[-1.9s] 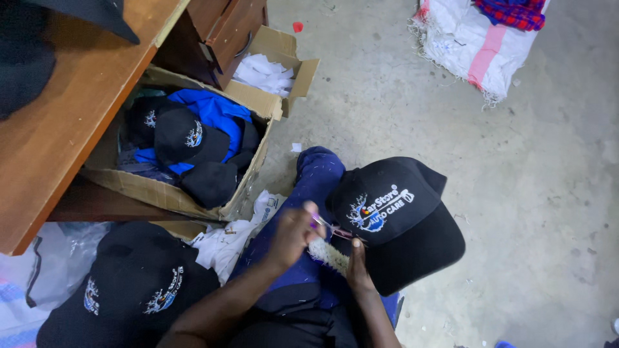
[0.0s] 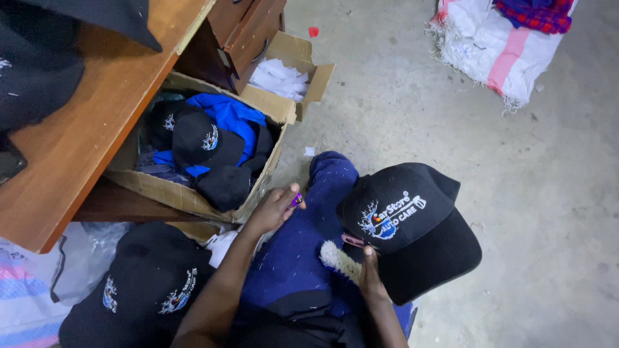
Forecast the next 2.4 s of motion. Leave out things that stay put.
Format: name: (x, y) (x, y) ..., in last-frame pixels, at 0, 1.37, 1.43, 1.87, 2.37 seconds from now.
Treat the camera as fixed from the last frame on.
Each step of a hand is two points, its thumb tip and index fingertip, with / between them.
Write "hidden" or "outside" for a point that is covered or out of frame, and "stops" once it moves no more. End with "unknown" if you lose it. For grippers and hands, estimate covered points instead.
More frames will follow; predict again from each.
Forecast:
purple lighter: (296, 201) (342, 228) (343, 229) hidden hidden
left hand: (301, 191)/(304, 212) (339, 221)/(341, 245) (341, 218)/(346, 243) (346, 212)/(336, 238) (346, 205)/(331, 235)
right hand: (378, 255)/(368, 248) (364, 260)/(368, 247) stops

